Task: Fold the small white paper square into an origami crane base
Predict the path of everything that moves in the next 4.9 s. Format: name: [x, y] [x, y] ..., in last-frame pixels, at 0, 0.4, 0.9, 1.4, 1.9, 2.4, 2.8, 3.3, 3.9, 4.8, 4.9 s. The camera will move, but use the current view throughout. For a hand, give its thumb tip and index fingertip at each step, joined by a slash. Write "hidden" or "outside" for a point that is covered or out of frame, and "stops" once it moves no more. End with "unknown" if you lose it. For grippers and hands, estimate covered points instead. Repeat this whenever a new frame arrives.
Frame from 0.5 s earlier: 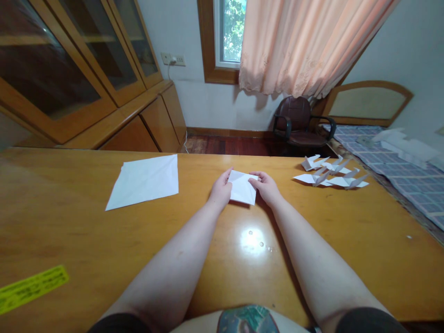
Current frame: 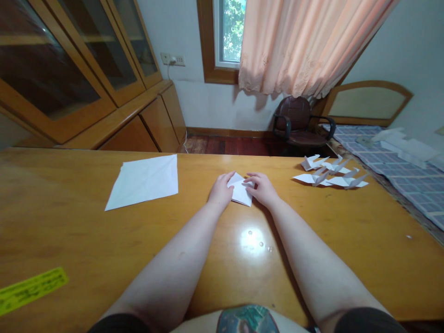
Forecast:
left hand: [231, 187]/[235, 172] [237, 188]/[240, 181] [246, 197]/[246, 184] [238, 189]/[242, 186] [235, 185]/[240, 184] [235, 185]/[240, 184] [237, 184]/[240, 184] [235, 189]/[239, 180] [233, 185]/[234, 189] stops
right hand: [248, 188]/[243, 184] [248, 188]/[241, 186] [248, 181]/[245, 181] [253, 184]/[245, 183] [245, 188]/[242, 188] [247, 184]/[247, 185] [250, 187]/[245, 182] [252, 184]/[244, 182] [256, 179]/[255, 181] [257, 180]/[259, 178] [259, 180]/[259, 178]

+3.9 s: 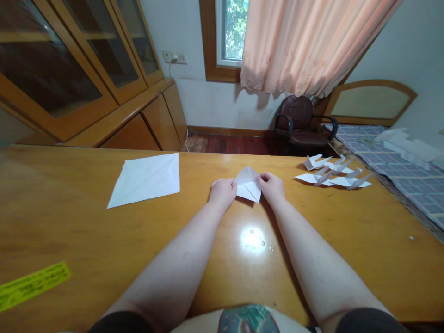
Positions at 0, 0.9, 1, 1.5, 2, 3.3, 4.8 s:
small folded white origami paper: [248, 185] [248, 186] [248, 186] [251, 186] [249, 183] [244, 176] [242, 179]
left hand: [235, 184]/[235, 188] [235, 184]/[236, 187] [235, 184]/[236, 187] [248, 190]/[248, 189] [245, 195]/[248, 182] [245, 188]/[239, 187] [235, 187]/[235, 187]
right hand: [257, 178]/[257, 180] [259, 179]/[261, 177] [260, 179]/[261, 177] [259, 182]/[255, 180] [252, 187]/[246, 187] [245, 187]/[246, 193] [247, 187]/[250, 188]

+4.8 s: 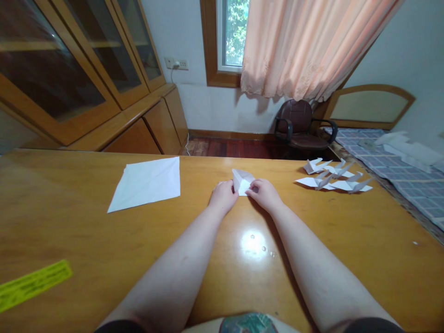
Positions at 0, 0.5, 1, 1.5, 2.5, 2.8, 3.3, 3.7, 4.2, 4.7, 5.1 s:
left hand: [236, 191]/[236, 191] [236, 191]/[234, 187] [235, 190]/[233, 187] [234, 190]/[233, 187] [231, 188]/[228, 187] [231, 188]/[228, 186] [230, 187]/[229, 187] [230, 187]/[228, 186] [230, 187]/[227, 187] [238, 197]/[232, 186] [234, 193]/[232, 186]
right hand: [247, 191]/[250, 191] [248, 194]/[245, 195] [245, 198]/[243, 194] [249, 204]/[244, 195] [240, 208]/[238, 196] [242, 199]/[239, 198] [239, 205]/[243, 204] [238, 204]/[242, 203] [241, 202]/[243, 203] stops

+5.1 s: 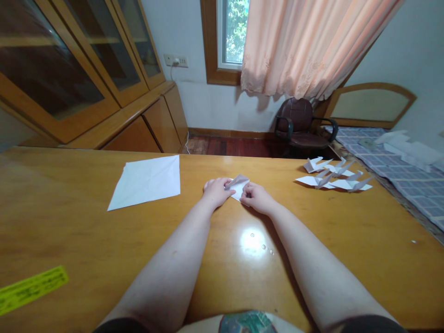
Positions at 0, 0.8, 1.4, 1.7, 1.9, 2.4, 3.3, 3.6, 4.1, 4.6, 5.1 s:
left hand: [234, 191]/[232, 184] [238, 195]/[232, 184] [235, 194]/[232, 184] [235, 194]/[231, 184] [234, 194]/[231, 184] [235, 194]/[231, 183] [228, 186]/[226, 184] [224, 183]/[221, 182] [222, 177]/[221, 184] [223, 173]/[224, 174] [223, 174]/[224, 176]
right hand: [242, 199]/[244, 201] [238, 197]/[244, 201] [239, 197]/[244, 200] [241, 200]/[243, 196] [244, 202]/[243, 197] [248, 206]/[243, 199] [243, 201]/[236, 197] [243, 201]/[236, 197] [242, 201]/[236, 197] [243, 204]/[237, 201] [242, 204]/[237, 202]

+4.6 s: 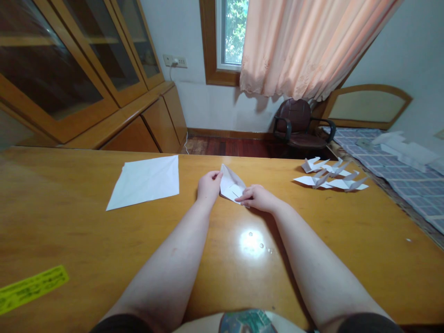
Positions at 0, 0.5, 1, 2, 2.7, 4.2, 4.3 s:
small folded white origami paper: [232, 185] [231, 185] [234, 183] stops
left hand: [221, 173]/[223, 174] [222, 175]/[222, 176] [226, 182]/[225, 185] [230, 185]/[227, 190] [228, 186]/[230, 188] [229, 187]/[226, 187] [228, 187]/[226, 186]
right hand: [242, 204]/[236, 201] [241, 204]/[236, 202] [240, 200]/[237, 199] [236, 200]/[235, 192] stops

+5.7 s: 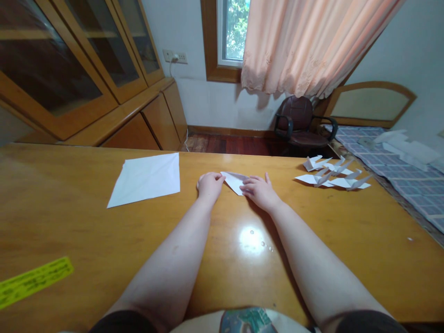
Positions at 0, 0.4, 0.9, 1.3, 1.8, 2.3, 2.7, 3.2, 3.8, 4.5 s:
left hand: [224, 177]/[223, 179] [225, 175]/[223, 175] [223, 173]/[223, 174] [223, 172]/[224, 175] [218, 169]/[223, 176] [222, 177]/[225, 182] [220, 176]/[225, 180] [223, 176]/[226, 182] [227, 181]/[224, 185] [232, 187]/[233, 173]

